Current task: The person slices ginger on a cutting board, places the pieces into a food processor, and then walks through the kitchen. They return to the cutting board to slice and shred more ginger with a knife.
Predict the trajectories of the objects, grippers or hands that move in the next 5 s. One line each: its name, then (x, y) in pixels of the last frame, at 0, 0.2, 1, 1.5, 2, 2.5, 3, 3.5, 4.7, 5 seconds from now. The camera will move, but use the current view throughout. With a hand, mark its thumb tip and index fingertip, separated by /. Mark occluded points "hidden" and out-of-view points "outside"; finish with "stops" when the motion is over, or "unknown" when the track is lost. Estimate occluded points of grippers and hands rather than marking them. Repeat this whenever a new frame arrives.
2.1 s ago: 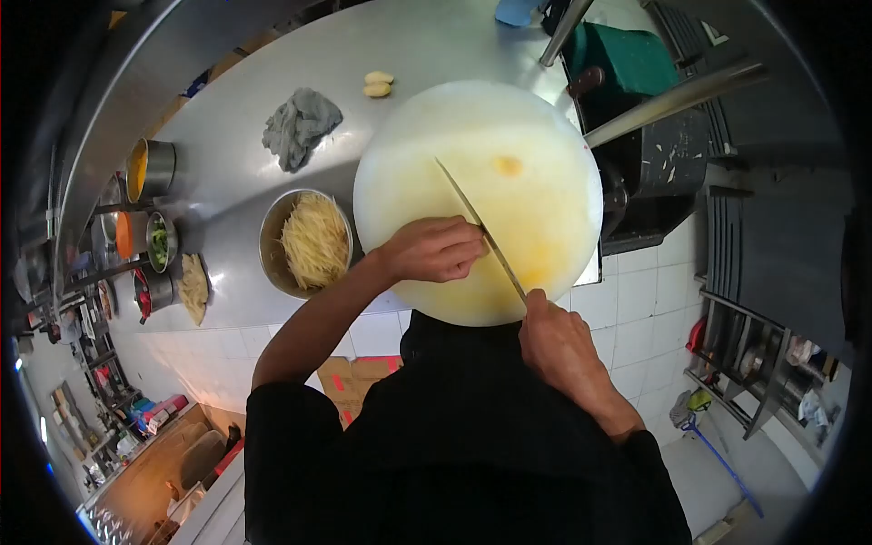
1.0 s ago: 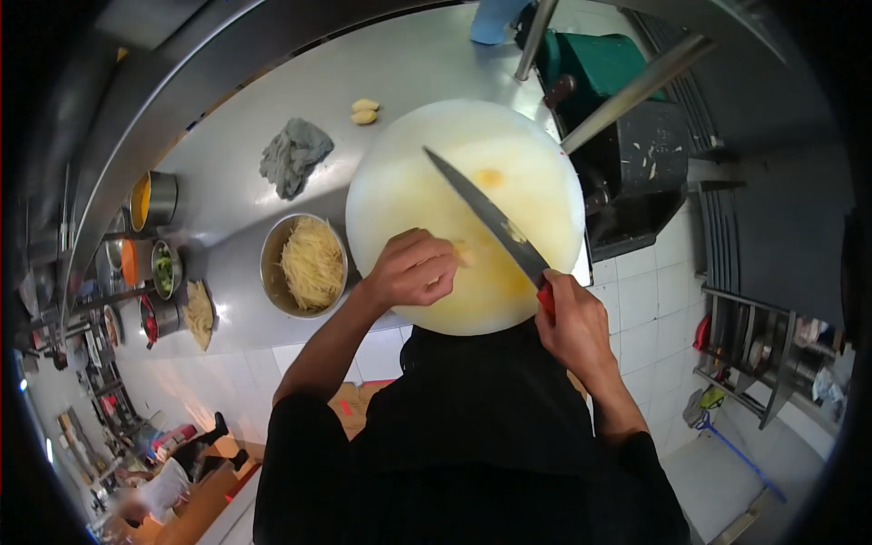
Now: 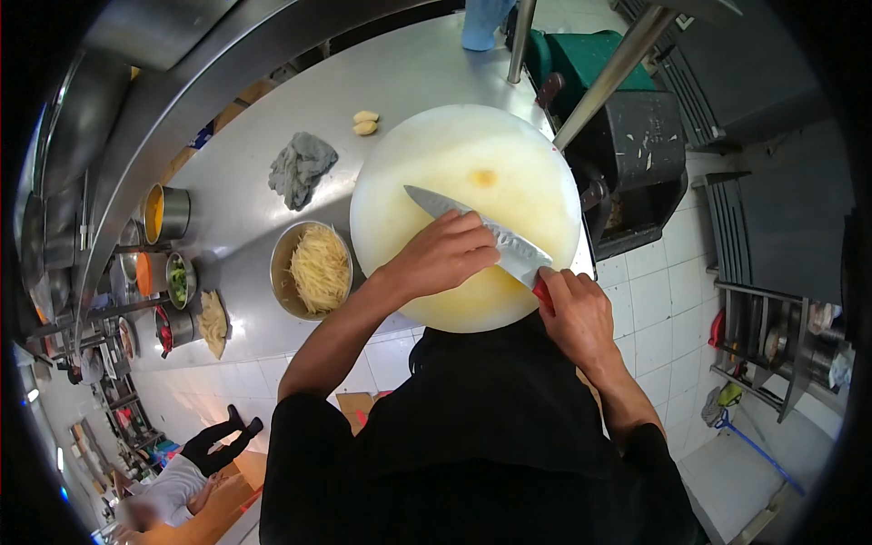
red-handled kitchen knife: (504, 248) (505, 235) (585, 214) (593, 216) (599, 219) (588, 214) (580, 213) (580, 215) (593, 264) (556, 215)
left hand: (480, 268)/(489, 260) (465, 267)/(475, 261) (471, 246)/(486, 240) (472, 248)/(481, 242) (478, 200)/(474, 196) (481, 192)/(484, 173) (478, 194)/(487, 175) (432, 218)/(443, 204) (642, 207)/(669, 205) (449, 230)/(472, 225)
right hand: (548, 300)/(547, 273) (551, 296)/(554, 274) (598, 291)/(613, 264) (601, 291)/(619, 265) (604, 294)/(624, 270) (599, 291)/(617, 265) (596, 290)/(611, 263) (603, 289)/(611, 263) (592, 276)/(591, 250) (596, 281)/(595, 255)

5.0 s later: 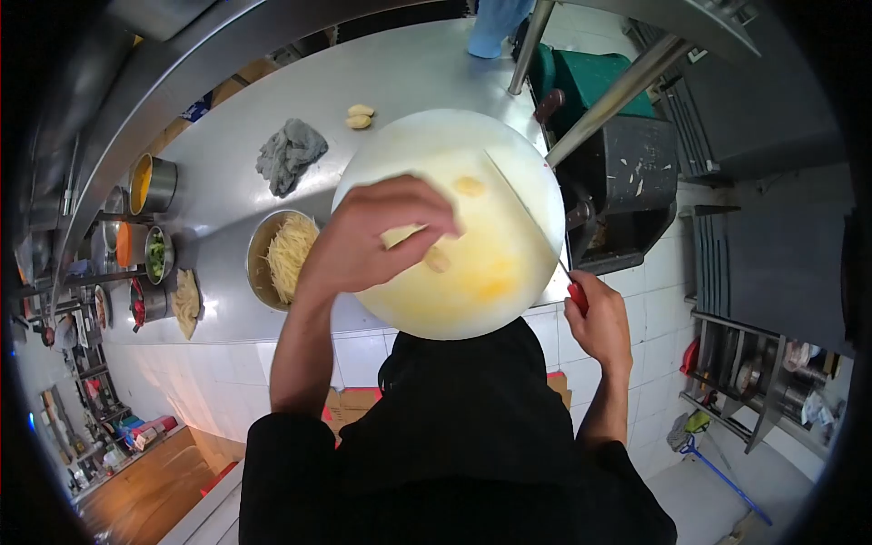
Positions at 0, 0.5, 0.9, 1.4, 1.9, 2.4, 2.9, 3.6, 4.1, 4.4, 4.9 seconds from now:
red-handled kitchen knife: (540, 232) (534, 217) (481, 242) (460, 260) (457, 260) (440, 238) (445, 247) (434, 229) (435, 234) (441, 243) (434, 233)
peeled ginger chunk: (436, 259) (436, 259) (446, 253) stops
left hand: (429, 236)/(453, 234) (419, 287)/(411, 228) (426, 262)/(433, 250) (426, 262)/(434, 254) stops
right hand: (572, 301)/(575, 275) (570, 287)/(569, 261) (526, 304)/(521, 284) (499, 328)/(508, 322) (500, 322)/(504, 315) (480, 297)/(485, 292) (491, 310)/(495, 305) (472, 283)/(479, 277) (474, 291)/(479, 282) (483, 302)/(487, 297) (475, 291)/(480, 282)

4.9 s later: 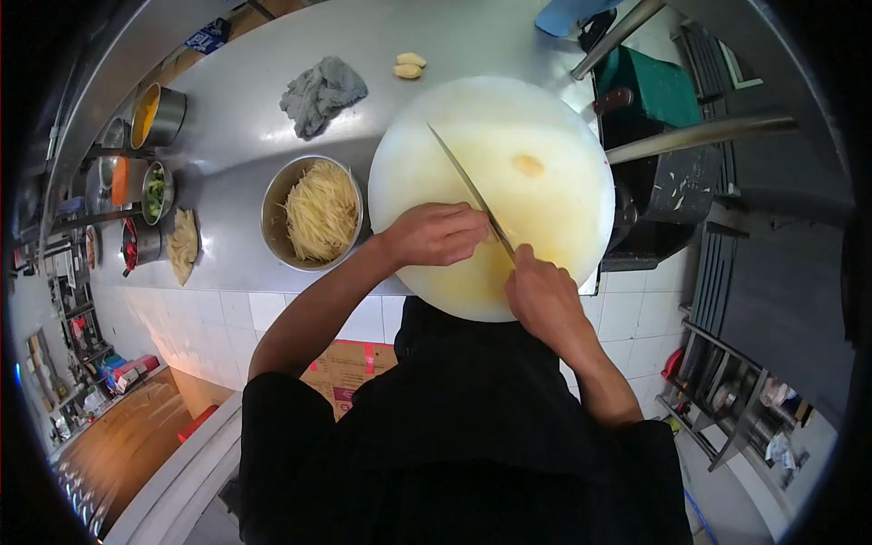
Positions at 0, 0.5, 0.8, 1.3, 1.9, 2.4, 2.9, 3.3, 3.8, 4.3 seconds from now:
red-handled kitchen knife: (485, 208) (495, 228) (489, 215) (483, 204) (489, 221) (490, 223) (476, 201) (479, 210) (486, 219) (486, 218)
right hand: (519, 278)/(525, 269) (528, 304)/(537, 296) (521, 289)/(531, 282) (517, 268)/(524, 264) (525, 295)/(533, 287) (523, 299)/(530, 290) (507, 271)/(515, 262) (508, 278)/(518, 269) (524, 292)/(530, 285) (516, 290)/(527, 282)

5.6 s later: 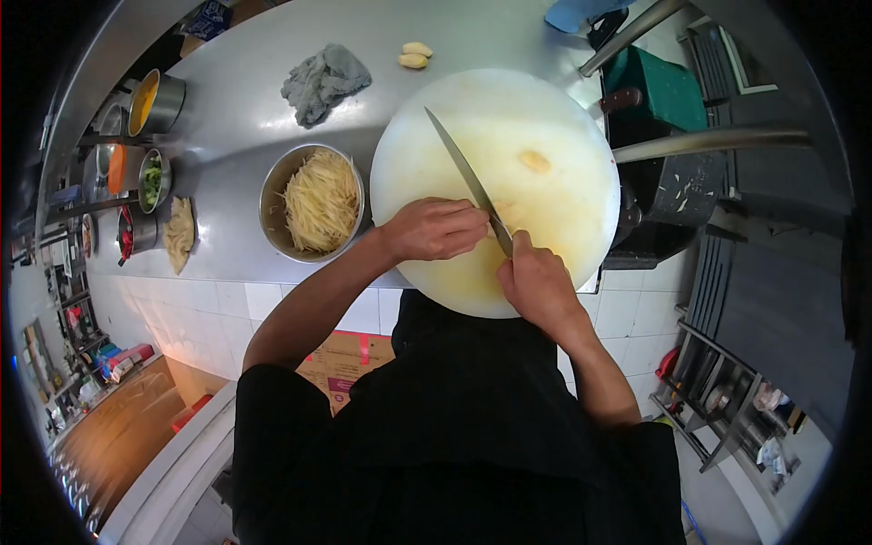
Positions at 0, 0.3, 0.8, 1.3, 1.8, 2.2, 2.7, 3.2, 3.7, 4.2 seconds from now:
red-handled kitchen knife: (482, 198) (494, 223) (486, 209) (478, 194) (485, 209) (492, 219) (475, 192) stops
right hand: (510, 262)/(520, 257) (527, 300)/(536, 294) (519, 287)/(528, 279) (504, 261)/(515, 254) (510, 282)/(522, 276) (521, 300)/(532, 292) (501, 260)/(513, 252) stops

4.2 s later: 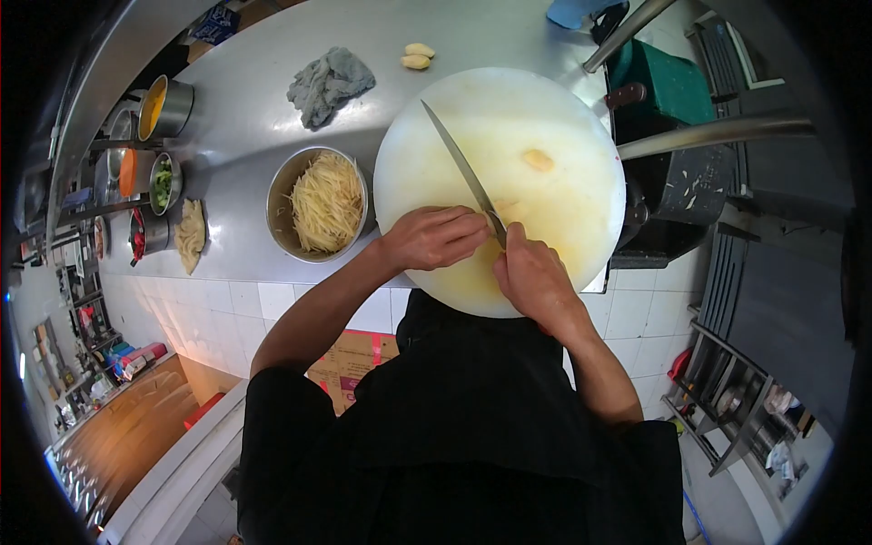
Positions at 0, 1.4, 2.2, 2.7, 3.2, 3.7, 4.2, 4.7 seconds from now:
red-handled kitchen knife: (478, 191) (485, 209) (492, 221) (489, 216) (486, 211) (477, 195) (479, 196) (481, 205)
right hand: (503, 258)/(515, 247) (516, 284)/(526, 273) (522, 300)/(531, 292) (518, 295)/(529, 286) (517, 290)/(527, 281) (505, 264)/(515, 256) (507, 265)/(517, 257) (512, 279)/(521, 270)

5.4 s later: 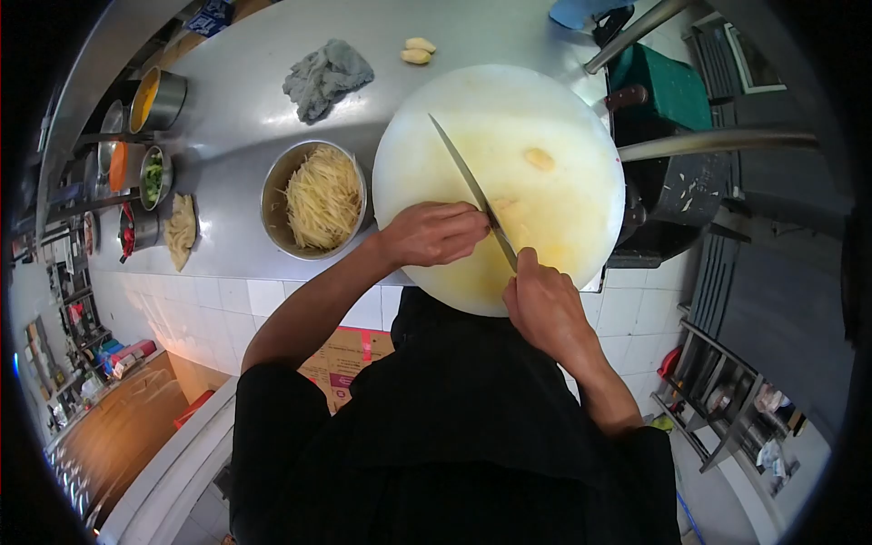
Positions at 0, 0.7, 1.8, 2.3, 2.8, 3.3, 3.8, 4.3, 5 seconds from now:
red-handled kitchen knife: (486, 207) (477, 190) (486, 207) (482, 201) (476, 194) (506, 175) (544, 142) (517, 109) (528, 120)
left hand: (469, 240)/(486, 231) (470, 240)/(482, 230) (470, 239)/(481, 231) (469, 240)/(482, 230) (469, 240)/(483, 229) (470, 236)/(486, 227) (468, 230)/(482, 223) (475, 230)/(471, 221) (479, 233)/(491, 203)
right hand: (515, 284)/(526, 278) (504, 258)/(516, 251) (515, 279)/(529, 274) (511, 275)/(522, 268) (505, 263)/(516, 255) (542, 252)/(550, 230) (578, 206)/(586, 184) (560, 152)/(558, 131) (506, 234)/(516, 233)

